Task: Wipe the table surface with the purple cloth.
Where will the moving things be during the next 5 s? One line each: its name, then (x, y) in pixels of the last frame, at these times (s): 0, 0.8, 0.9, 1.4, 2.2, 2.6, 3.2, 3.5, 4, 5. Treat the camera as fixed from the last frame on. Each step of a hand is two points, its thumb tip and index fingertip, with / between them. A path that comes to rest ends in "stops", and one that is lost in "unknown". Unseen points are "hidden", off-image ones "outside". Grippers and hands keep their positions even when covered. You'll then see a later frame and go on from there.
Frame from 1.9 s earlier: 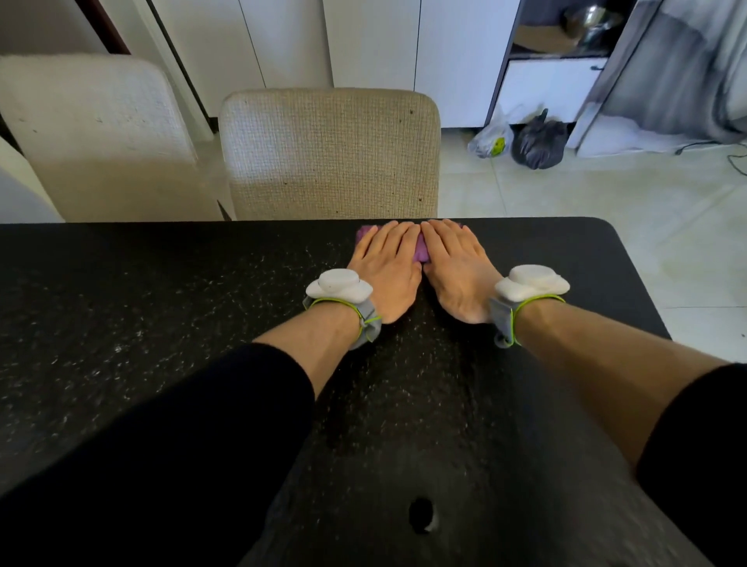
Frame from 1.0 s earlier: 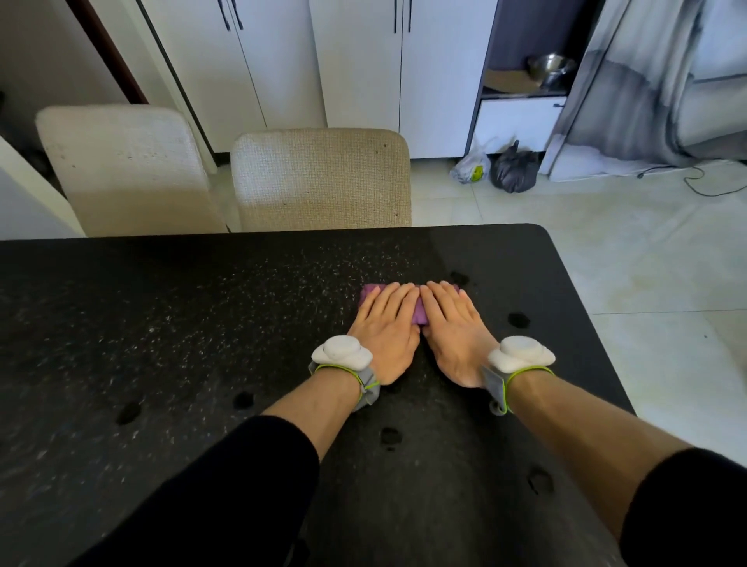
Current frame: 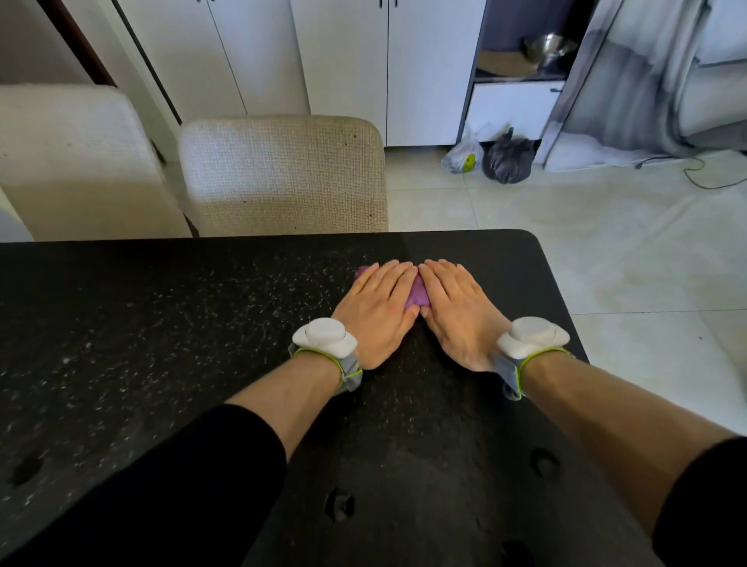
purple cloth: (417, 286) (423, 265) (428, 286) (456, 408) (461, 317) (460, 244) (482, 280) (517, 362) (544, 415) (503, 232)
left hand: (412, 301)/(408, 264) (421, 286)/(414, 251) (424, 307)/(420, 269) (455, 445)/(446, 379) (462, 331)/(454, 288) (461, 261)/(447, 231) (482, 303)/(476, 262) (516, 387)/(511, 334) (554, 455)/(531, 380) (511, 244)/(493, 217)
right hand: (422, 300)/(425, 261) (432, 290)/(434, 256) (437, 312)/(439, 274) (470, 447)/(465, 379) (469, 330)/(471, 284) (468, 262)/(468, 230) (492, 304)/(492, 263) (529, 387)/(525, 336) (552, 434)/(549, 375) (508, 247)/(509, 213)

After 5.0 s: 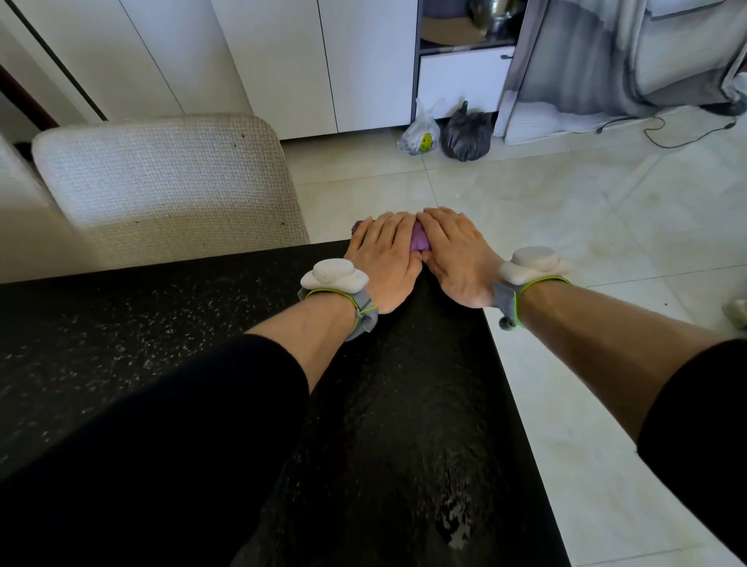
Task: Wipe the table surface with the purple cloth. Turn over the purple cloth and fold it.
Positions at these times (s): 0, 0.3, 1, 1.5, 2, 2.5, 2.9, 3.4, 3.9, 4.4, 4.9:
purple cloth: (417, 234) (421, 268) (419, 427) (420, 427) (413, 377) (399, 185) (364, 133) outside outside (381, 507) (384, 491)
left hand: (419, 250)/(406, 217) (422, 291)/(413, 241) (392, 475)/(402, 417) (375, 358)/(386, 345) (368, 312)/(375, 277) (293, 62)/(297, 71) outside outside outside (321, 416)/(318, 409) (328, 414)/(336, 379)
right hand: (424, 250)/(425, 211) (434, 287)/(432, 241) (453, 461)/(447, 417) (463, 365)/(471, 378) (493, 290)/(462, 279) (518, 69)/(484, 85) outside outside outside (425, 420)/(433, 418) (403, 419)/(398, 364)

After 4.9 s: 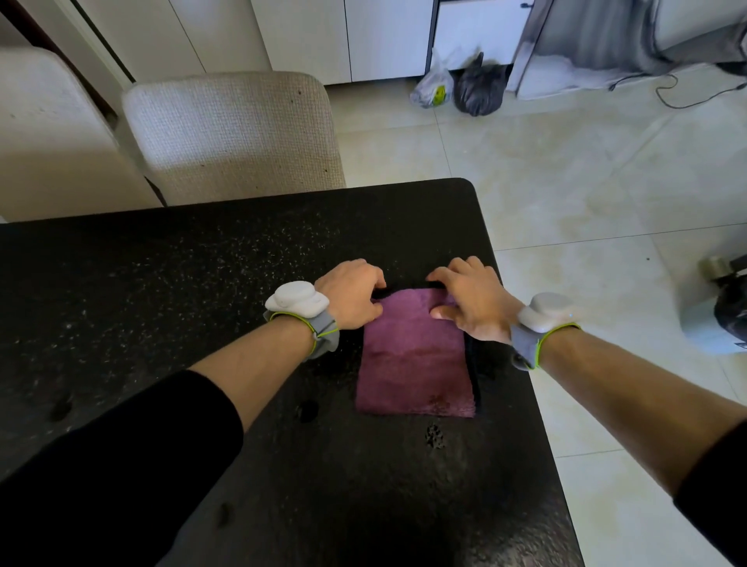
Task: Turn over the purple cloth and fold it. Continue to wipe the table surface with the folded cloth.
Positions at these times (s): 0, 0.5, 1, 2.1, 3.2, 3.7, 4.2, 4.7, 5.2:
purple cloth: (417, 353) (404, 321) (402, 349) (405, 324) (397, 299) (411, 394) (432, 528) (455, 368) (458, 284)
left hand: (380, 303)/(383, 283) (370, 277)/(377, 257) (350, 406)/(361, 387) (367, 308)/(368, 276) (388, 284)/(381, 264) (404, 387)/(401, 354) (417, 535)/(417, 481) (446, 362)/(440, 324) (448, 279)/(443, 253)
right hand: (430, 309)/(427, 274) (433, 282)/(441, 264) (456, 414)/(450, 393) (434, 308)/(431, 277) (399, 290)/(398, 266) (418, 397)/(420, 360) (436, 550)/(442, 476) (460, 373)/(468, 325) (462, 290)/(469, 254)

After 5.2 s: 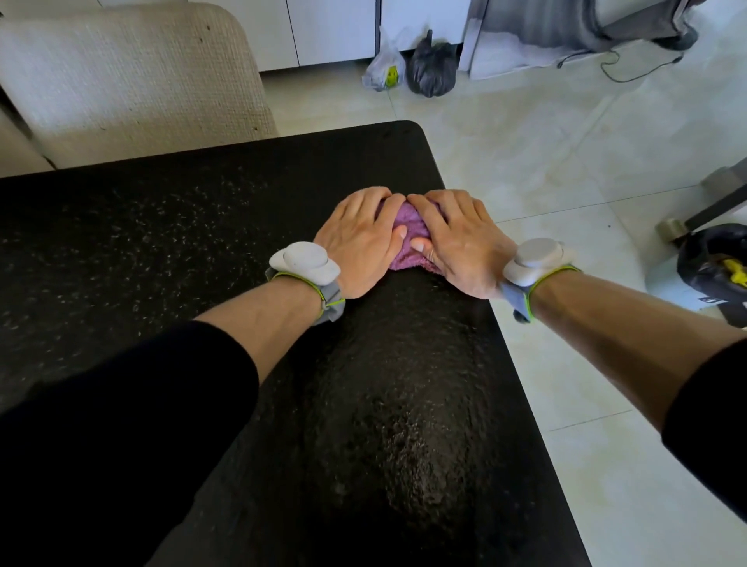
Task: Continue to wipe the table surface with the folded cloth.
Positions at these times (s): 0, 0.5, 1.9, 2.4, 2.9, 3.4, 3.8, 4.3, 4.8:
purple cloth: (410, 234) (416, 338) outside (401, 510) (393, 556) (396, 425) (397, 300) (427, 363) (478, 522)
left hand: (397, 227)/(390, 200) (403, 343)/(399, 301) outside/(392, 531) (352, 527)/(364, 483) outside/(363, 508) (385, 456)/(373, 377) (394, 322)/(372, 261) (426, 400)/(406, 327) (463, 557)/(452, 466)
right hand: (414, 238)/(420, 198) (424, 356)/(426, 302) outside/(443, 513) (464, 511)/(457, 461) outside/(418, 497) (406, 445)/(405, 371) (404, 314)/(402, 262) (437, 390)/(432, 328) (492, 548)/(478, 465)

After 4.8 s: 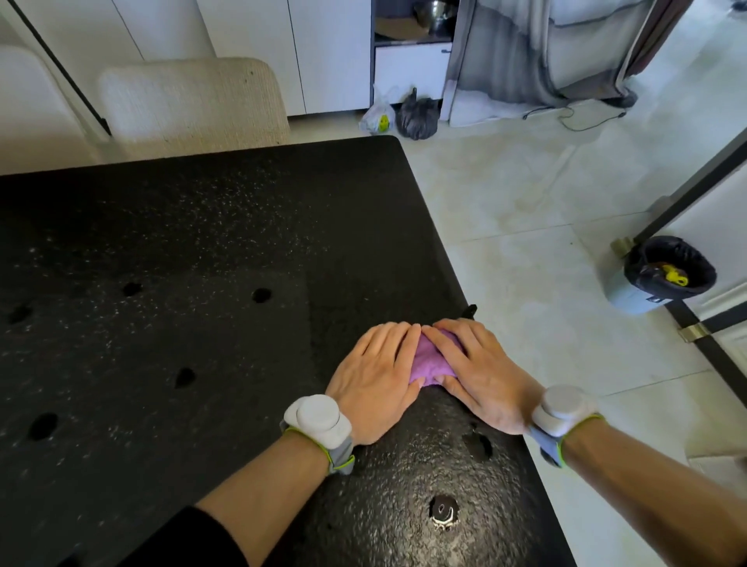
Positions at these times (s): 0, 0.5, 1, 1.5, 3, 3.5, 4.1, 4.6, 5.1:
purple cloth: (428, 358) (404, 241) (376, 158) (374, 148) (480, 483) (454, 394) (426, 290) (450, 412) outside
left hand: (418, 376)/(412, 325) (399, 251)/(389, 215) (374, 168)/(364, 144) (374, 154)/(361, 137) (475, 511)/(459, 443) (450, 413)/(435, 362) (425, 309)/(410, 273) (449, 440)/(430, 383) outside
right hand: (436, 369)/(430, 327) (409, 248)/(403, 220) (383, 164)/(379, 144) (378, 153)/(375, 135) (490, 503)/(480, 444) (464, 405)/(456, 359) (436, 302)/(429, 270) (462, 429)/(453, 381) outside

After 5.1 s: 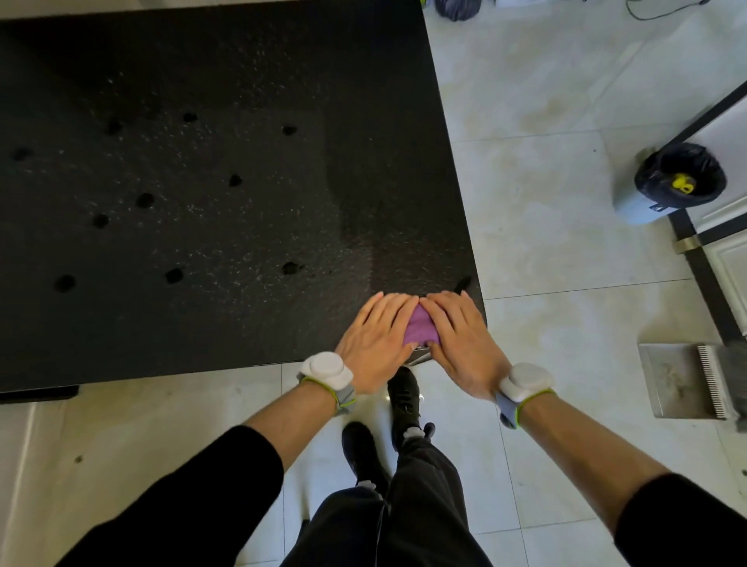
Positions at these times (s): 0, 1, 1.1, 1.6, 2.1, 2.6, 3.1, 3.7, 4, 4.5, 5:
purple cloth: (420, 326) (431, 226) (432, 226) (439, 294) (430, 331) (371, 230) (341, 139) (354, 220) (363, 274) (350, 245) (313, 136)
left hand: (413, 344)/(412, 299) (425, 239)/(420, 204) (425, 240)/(421, 205) (432, 312)/(428, 270) (426, 350)/(419, 308) (366, 240)/(359, 206) (335, 150)/(331, 122) (351, 233)/(343, 200) (359, 290)/(349, 253) (345, 257)/(337, 221) (305, 142)/(301, 111)
right hand: (427, 340)/(426, 301) (437, 237)/(438, 206) (438, 238)/(437, 206) (448, 307)/(445, 272) (442, 352)/(431, 306) (382, 238)/(374, 203) (350, 152)/(347, 121) (366, 232)/(359, 197) (377, 287)/(365, 249) (361, 256)/(352, 219) (322, 143)/(316, 112)

